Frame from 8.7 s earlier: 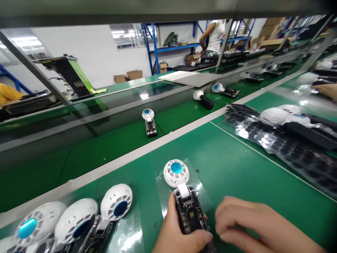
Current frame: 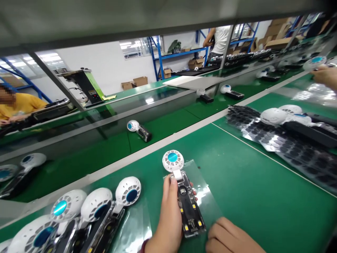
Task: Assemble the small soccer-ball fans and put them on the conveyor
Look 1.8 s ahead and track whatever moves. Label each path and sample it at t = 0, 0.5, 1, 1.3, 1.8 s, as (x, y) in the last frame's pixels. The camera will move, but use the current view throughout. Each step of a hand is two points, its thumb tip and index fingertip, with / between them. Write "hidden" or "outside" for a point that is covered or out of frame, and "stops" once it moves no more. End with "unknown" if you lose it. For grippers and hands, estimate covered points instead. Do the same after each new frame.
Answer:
white soccer-ball fan with black handle: (183, 193) (183, 190) (181, 183) stops

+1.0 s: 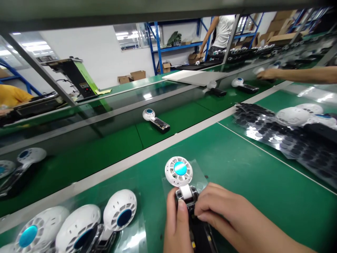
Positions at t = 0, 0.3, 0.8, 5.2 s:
white soccer-ball fan with black handle: (187, 199) (187, 198) (188, 200) (193, 91)
right hand: (201, 209)/(200, 226) (199, 210)/(197, 226) (200, 212)/(197, 229) (183, 181)/(177, 174)

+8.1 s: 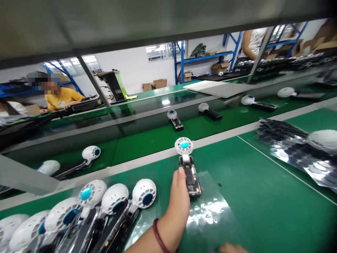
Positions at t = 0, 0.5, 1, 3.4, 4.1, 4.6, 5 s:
white soccer-ball fan with black handle: (188, 167) (188, 161) (191, 161) (198, 155) (210, 116) stops
white soccer-ball fan with black handle: (82, 162) (82, 162) (82, 162) (82, 162) (159, 167) (194, 183) (195, 182)
left hand: (180, 167)/(189, 173) (198, 181)/(185, 169) (201, 189)/(184, 171) (180, 172)/(176, 158) (166, 160)/(167, 162) (212, 192)/(192, 178) (212, 198)/(191, 180)

